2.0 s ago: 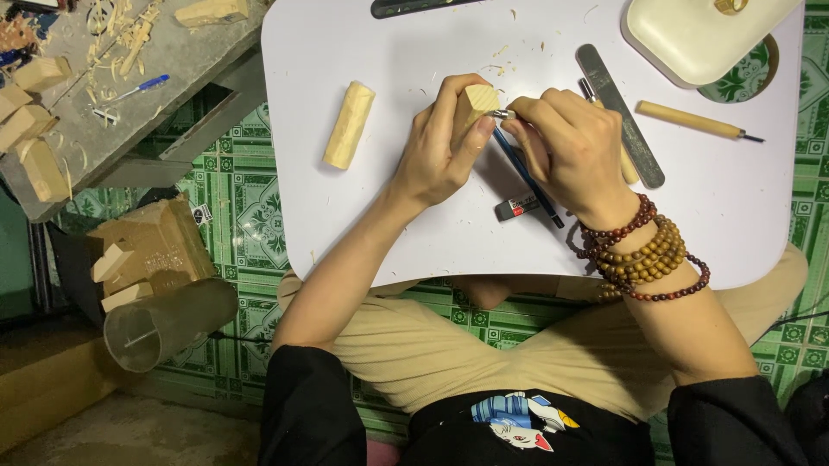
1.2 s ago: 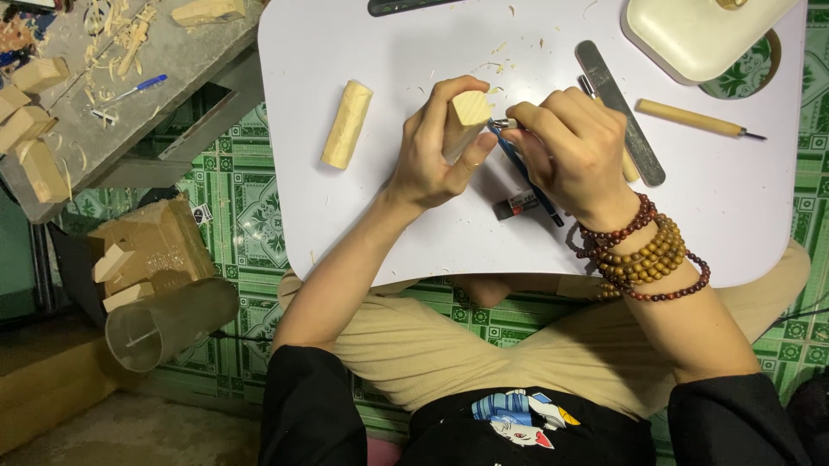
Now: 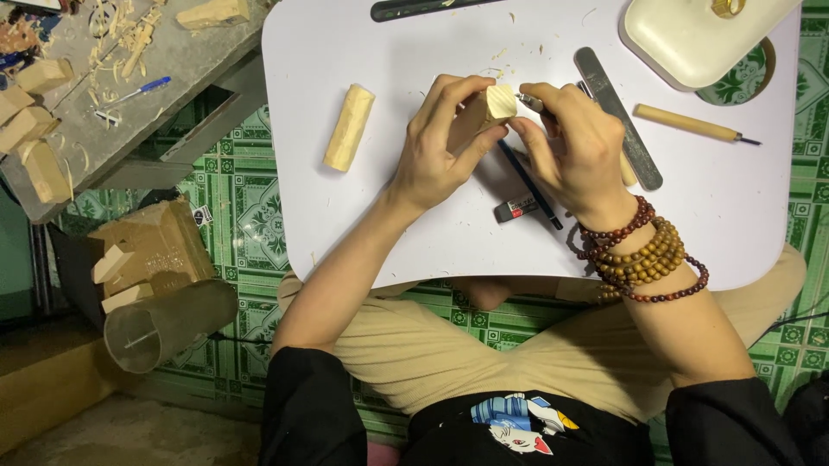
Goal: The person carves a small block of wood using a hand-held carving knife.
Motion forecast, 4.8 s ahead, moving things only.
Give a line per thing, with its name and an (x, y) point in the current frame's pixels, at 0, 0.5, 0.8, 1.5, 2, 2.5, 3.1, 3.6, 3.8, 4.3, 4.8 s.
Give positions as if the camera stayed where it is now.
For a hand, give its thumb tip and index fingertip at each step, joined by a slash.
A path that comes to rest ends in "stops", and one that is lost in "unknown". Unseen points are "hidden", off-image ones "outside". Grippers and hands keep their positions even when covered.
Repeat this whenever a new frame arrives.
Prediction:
squared pale wood block: (487, 113) (482, 112) (476, 112) (461, 116) (455, 120) (460, 113) (463, 112) (467, 116) (459, 120) (462, 104) (462, 105)
dark-handled carving knife: (539, 107) (543, 100) (541, 102) (516, 139) (507, 123) (500, 121) (500, 120) (508, 96) (512, 95) (498, 103) (499, 105)
blue pencil: (527, 179) (524, 185) (475, 192) (384, 184) stops
left hand: (501, 128)/(488, 84) (499, 128)/(480, 92) (496, 129)/(475, 93) (453, 112)/(472, 62) (438, 109)/(474, 77) (481, 125)/(481, 86) (488, 117)/(484, 106) (501, 117)/(489, 129) (470, 86)/(484, 98) (488, 107)/(482, 88) (491, 103)/(477, 110)
right hand: (515, 115)/(528, 91) (539, 101)/(533, 87) (530, 105)/(524, 83) (490, 137)/(483, 115) (503, 122)/(498, 118) (498, 127)/(497, 122) (498, 125)/(498, 124) (508, 104)/(505, 104) (516, 102)/(512, 106) (495, 115)/(497, 113) (497, 114)/(497, 116)

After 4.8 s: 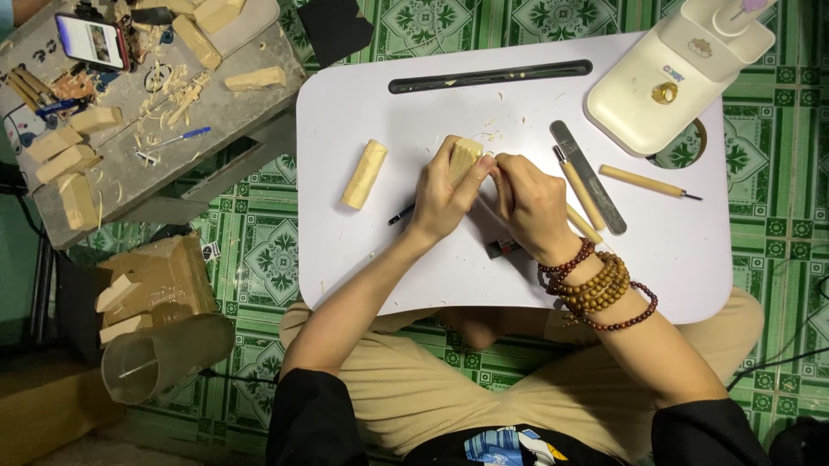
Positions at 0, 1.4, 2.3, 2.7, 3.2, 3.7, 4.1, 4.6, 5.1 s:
squared pale wood block: (464, 158) (470, 158) (459, 178) (457, 188) (452, 188) (454, 185) (453, 184) (460, 186) (459, 231)
dark-handled carving knife: (494, 159) (496, 162) (510, 152) (508, 178) (493, 188) (504, 173) (509, 174) (523, 164) (513, 169)
left hand: (487, 157)/(476, 163) (481, 163)/(476, 140) (462, 139)/(478, 163) (458, 140)/(473, 198) (460, 136)/(477, 188) (456, 135)/(472, 188) (455, 134)/(473, 187) (465, 153)/(469, 187) (468, 243)/(466, 217)
right hand: (493, 166)/(492, 168) (495, 171)/(497, 170) (506, 156)/(510, 150) (504, 176)/(478, 158) (497, 189)/(470, 159) (512, 178)/(488, 156) (507, 166)/(494, 154) (518, 158)/(515, 132) (516, 164)/(519, 154)

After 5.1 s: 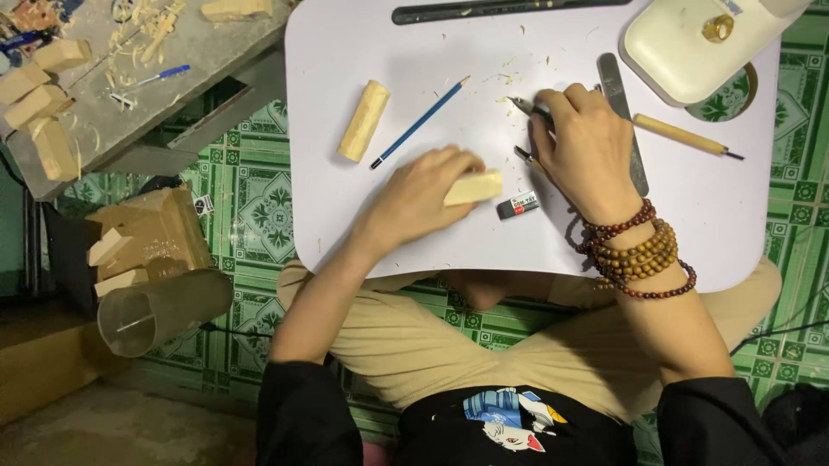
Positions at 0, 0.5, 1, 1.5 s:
squared pale wood block: (470, 189) (456, 223) (437, 227) (428, 236)
dark-handled carving knife: (541, 116) (533, 143) (523, 177) (523, 177)
blue pencil: (420, 122) (436, 111) (648, 197) (630, 218)
flat grey metal file: (624, 124) (616, 119) (616, 119) (590, 146)
left hand: (480, 203)/(479, 174) (455, 236)/(463, 209) (447, 240)/(447, 207) (435, 250)/(428, 218)
right hand: (539, 113)/(543, 102) (475, 90)/(480, 87) (647, 154)/(624, 143) (620, 199)/(632, 173)

